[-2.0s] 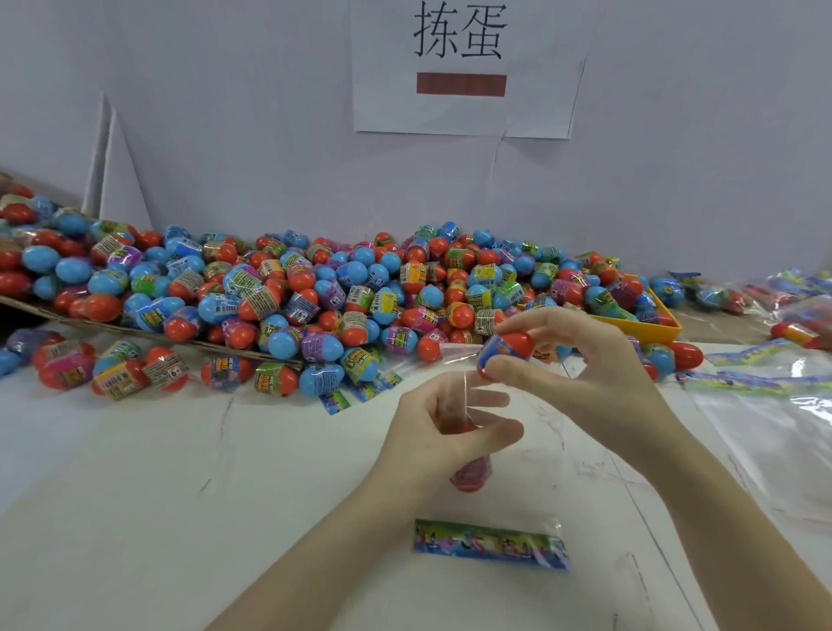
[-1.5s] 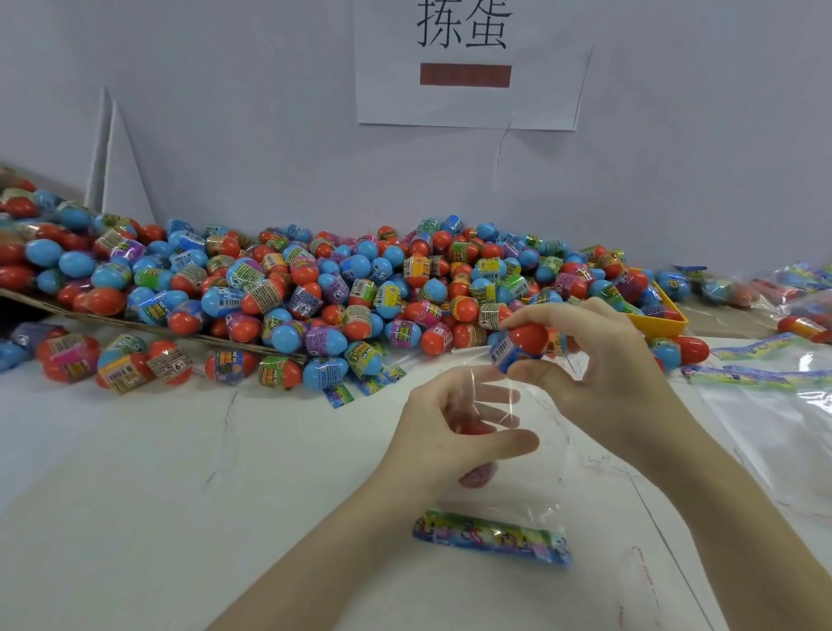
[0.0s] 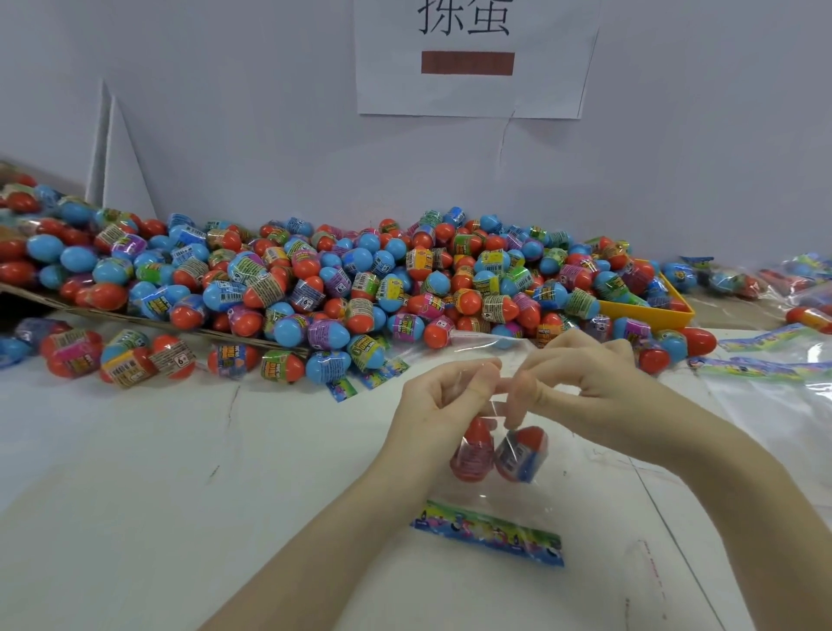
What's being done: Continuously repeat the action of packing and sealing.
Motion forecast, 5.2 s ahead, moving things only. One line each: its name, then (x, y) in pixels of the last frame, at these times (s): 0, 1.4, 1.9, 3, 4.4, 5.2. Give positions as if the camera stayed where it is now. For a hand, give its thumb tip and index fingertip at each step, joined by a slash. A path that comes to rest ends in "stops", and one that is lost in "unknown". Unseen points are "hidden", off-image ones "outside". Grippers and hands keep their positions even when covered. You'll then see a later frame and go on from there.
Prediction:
red egg with pink label: (473, 450) (473, 445) (470, 440) (478, 443) (482, 467) (481, 456)
blue egg with yellow label: (368, 353) (374, 333) (501, 289) (498, 350) (485, 413) (495, 407)
red egg with barcode label: (360, 316) (360, 316) (360, 316) (360, 316) (424, 263) (505, 298)
left hand: (498, 361)/(516, 358) (463, 374)/(479, 389) (475, 359)/(494, 363) (495, 358)/(516, 357) (482, 362)/(498, 370) (498, 362)/(512, 339)
right hand: (511, 389)/(497, 426) (356, 323)/(374, 335) (519, 285)/(490, 272) (497, 381)/(491, 333) (374, 295)/(368, 262) (490, 317)/(481, 259)

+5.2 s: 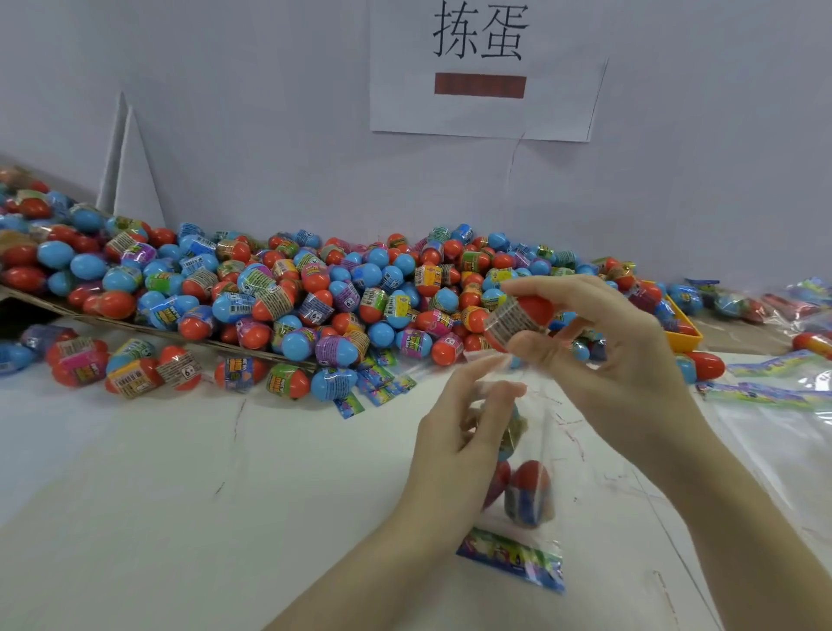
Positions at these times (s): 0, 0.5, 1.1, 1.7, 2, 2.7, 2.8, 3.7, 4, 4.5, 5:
clear bag with colorful header: (517, 481) (511, 478) (504, 485) (508, 479) (502, 499) (501, 498) (500, 498) (497, 469) (499, 466) (514, 489) (518, 495)
red egg with pink label: (495, 481) (481, 487) (475, 506) (478, 496) (477, 499) (479, 499) (478, 498) (474, 489) (474, 490) (489, 516) (492, 521)
red egg with blue label: (528, 493) (528, 497) (532, 513) (528, 497) (528, 511) (527, 510) (525, 511) (520, 499) (520, 497) (538, 515) (541, 521)
blue egg with yellow label: (511, 432) (513, 439) (519, 449) (494, 430) (491, 427) (489, 427) (490, 429) (476, 439) (478, 443) (500, 465) (502, 469)
red egg with barcode label: (517, 319) (544, 376) (543, 381) (536, 388) (544, 413) (538, 438) (539, 441) (530, 438) (532, 441) (535, 444) (542, 463)
left hand: (514, 386)/(527, 362) (505, 364)/(527, 365) (542, 490)/(536, 431) (539, 458)/(528, 426) (550, 461)/(532, 434) (542, 426)/(545, 416) (539, 436)/(543, 418) (493, 363)/(509, 358) (479, 354)/(489, 349) (489, 357)/(520, 368) (493, 369)/(529, 369)
right hand: (508, 341)/(500, 283) (522, 382)/(512, 354) (530, 388)/(515, 362) (514, 395)/(513, 362) (529, 398)/(516, 387) (520, 416)/(507, 410) (515, 409)/(504, 411) (532, 369)/(552, 312) (536, 365)/(554, 309) (497, 356)/(494, 349) (502, 353)/(509, 365)

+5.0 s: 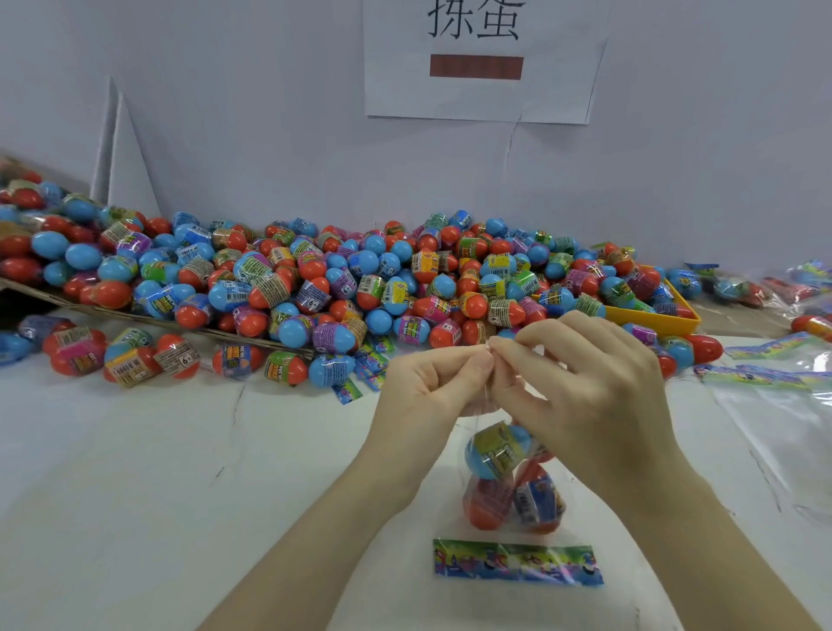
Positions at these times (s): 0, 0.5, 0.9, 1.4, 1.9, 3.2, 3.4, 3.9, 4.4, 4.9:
clear bag with colorful header: (514, 475) (518, 482) (520, 461) (512, 457) (479, 438) (473, 437) (469, 435) (466, 431) (468, 433) (473, 433)
red egg with pink label: (489, 501) (489, 508) (499, 485) (489, 482) (460, 464) (450, 465) (445, 459) (447, 453) (450, 456) (451, 459)
red egg with blue label: (537, 500) (539, 500) (541, 478) (533, 474) (502, 460) (495, 466) (487, 458) (487, 443) (490, 446) (492, 449)
blue egg with yellow label: (498, 450) (495, 453) (494, 434) (484, 433) (456, 419) (452, 419) (442, 414) (440, 407) (444, 412) (445, 414)
red egg with barcode label: (537, 442) (527, 435) (534, 415) (521, 412) (497, 401) (497, 407) (487, 400) (477, 389) stops
thin adhesive backing strip: hidden hidden (632, 349) (537, 334) (574, 340) (532, 347) (530, 344) hidden hidden hidden
left hand: (489, 352)/(525, 351) (488, 353)/(515, 364) (452, 345)/(483, 351) (449, 342)/(481, 348) (421, 330)/(452, 334) (415, 327)/(446, 331) (405, 326)/(435, 328) (400, 325)/(431, 326) (407, 327)/(438, 328) (409, 327)/(442, 330)
right hand: (498, 336)/(505, 348) (499, 337)/(500, 352) (724, 328)/(710, 343) (522, 341)/(522, 307) (613, 351)/(607, 347) (518, 348)/(520, 345) (539, 337)/(545, 340) (602, 345)/(618, 340) (604, 382)/(666, 254) (665, 288)/(697, 256)

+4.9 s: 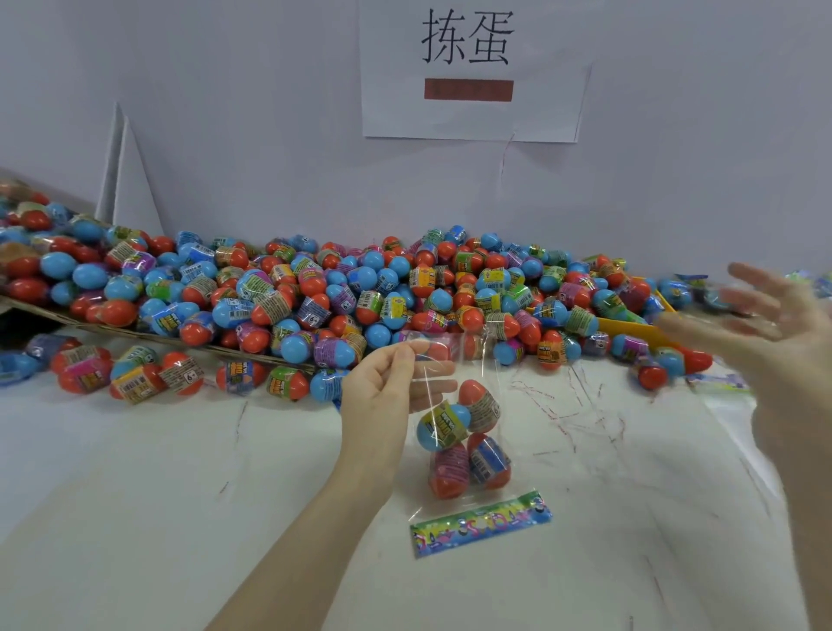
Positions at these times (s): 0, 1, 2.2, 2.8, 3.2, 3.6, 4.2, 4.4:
clear bag with colorful header: (471, 445) (482, 466) (472, 447) (475, 484) (476, 495) (471, 492) (467, 470) (462, 456)
red egg with pink label: (450, 471) (460, 484) (454, 470) (449, 493) (452, 506) (447, 501) (447, 479) (441, 466)
red egg with blue label: (489, 461) (506, 491) (494, 471) (496, 494) (499, 508) (494, 505) (492, 485) (485, 469)
blue egg with yellow label: (443, 427) (462, 436) (446, 424) (441, 441) (442, 455) (441, 452) (444, 431) (441, 419)
red egg with barcode label: (478, 406) (508, 432) (491, 415) (490, 433) (490, 447) (487, 445) (492, 415) (486, 405)
left hand: (407, 343)/(439, 345) (487, 393)/(479, 388) (422, 388)/(430, 373) (409, 417)/(420, 417) (399, 430)/(426, 438) (435, 439)/(435, 426) (471, 412)/(447, 370) (459, 412)/(467, 409)
right hand: (651, 304)/(682, 272) (495, 395)/(475, 375) (513, 394)/(496, 377) (517, 414)/(516, 420) (513, 426)/(510, 436) (510, 425)/(512, 435) (452, 450)/(467, 388) (475, 432)/(465, 374)

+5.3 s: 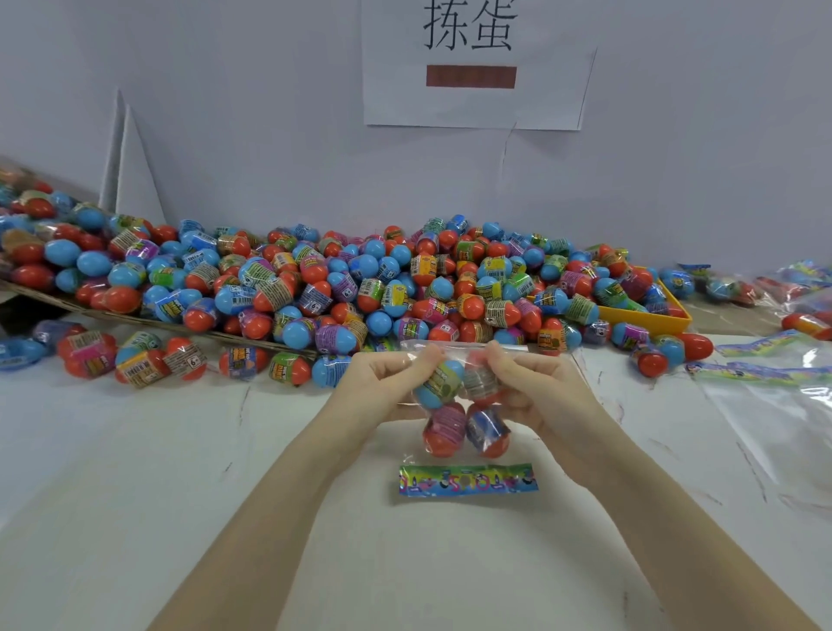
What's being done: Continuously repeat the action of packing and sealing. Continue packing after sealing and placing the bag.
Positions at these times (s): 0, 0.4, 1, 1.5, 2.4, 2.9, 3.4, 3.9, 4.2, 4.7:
clear bag with colorful header: (465, 416) (471, 416) (467, 394) (641, 280) hidden hidden hidden hidden hidden hidden
red egg with pink label: (445, 431) (449, 428) (447, 403) hidden hidden hidden hidden hidden hidden hidden
red egg with blue label: (487, 431) (493, 427) (492, 407) hidden hidden hidden hidden hidden hidden hidden
blue egg with yellow label: (439, 384) (444, 379) (445, 352) hidden hidden hidden hidden hidden hidden hidden
red egg with barcode label: (481, 377) (488, 377) (487, 348) hidden hidden hidden hidden hidden hidden hidden
clear bag with colorful header: hidden hidden hidden hidden (800, 411) (701, 285) (489, 359) (479, 391) (467, 440) (465, 463)
left hand: (444, 350)/(459, 372) (435, 349)/(454, 346) (456, 349)/(466, 368) (374, 313)/(400, 340) (413, 375)/(416, 391) (464, 361)/(438, 331) (495, 360)/(480, 375) (489, 371)/(486, 379) (460, 364)/(468, 368) (478, 391)/(475, 400)
right hand: (483, 348)/(458, 373) (506, 333)/(477, 363) (462, 376)/(453, 373) (634, 281)/(613, 297) (747, 446)/(755, 436) (731, 276)/(753, 323) (484, 348)/(477, 334) (551, 317)/(535, 318) (504, 346)/(501, 353) (501, 340)/(501, 359)

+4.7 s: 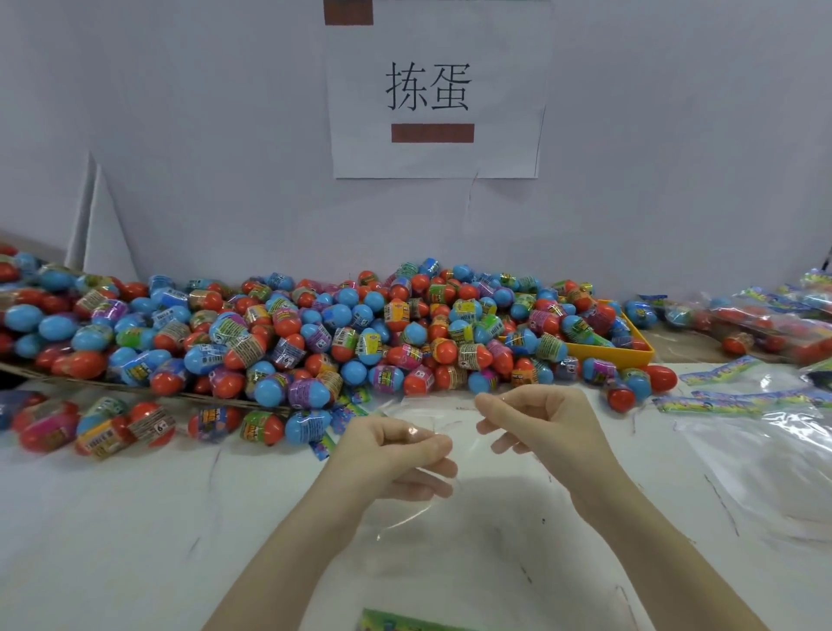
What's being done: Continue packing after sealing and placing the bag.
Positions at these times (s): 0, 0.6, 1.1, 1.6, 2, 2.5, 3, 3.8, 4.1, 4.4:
clear bag with colorful header: (442, 520) (441, 502) (444, 512) (456, 514) (468, 513) (505, 536) (438, 551) (420, 428) (407, 415) (420, 422)
red egg with green label: (474, 356) (472, 357) (456, 377) (465, 412) (446, 423) (443, 441) (417, 498) (400, 448) (396, 440) (402, 446)
red egg with orange label: (524, 373) (524, 373) (524, 373) (524, 373) (524, 373) (524, 373) (524, 373) (524, 373) (524, 373) (533, 391)
left hand: (452, 443)/(449, 452) (445, 438)/(433, 434) (456, 446)/(445, 428) (464, 448)/(466, 429) (476, 449)/(478, 426) (482, 460)/(483, 454) (458, 427)/(471, 426) (429, 406)/(437, 417) (406, 381)/(423, 404) (408, 383)/(430, 401)
right hand: (471, 390)/(473, 408) (463, 355)/(473, 324) (464, 382)/(448, 362) (462, 404)/(424, 373) (442, 415)/(437, 401) (436, 421)/(426, 434) (433, 511)/(408, 415) (543, 332)/(549, 312) (516, 384)/(519, 344) (509, 390)/(523, 369)

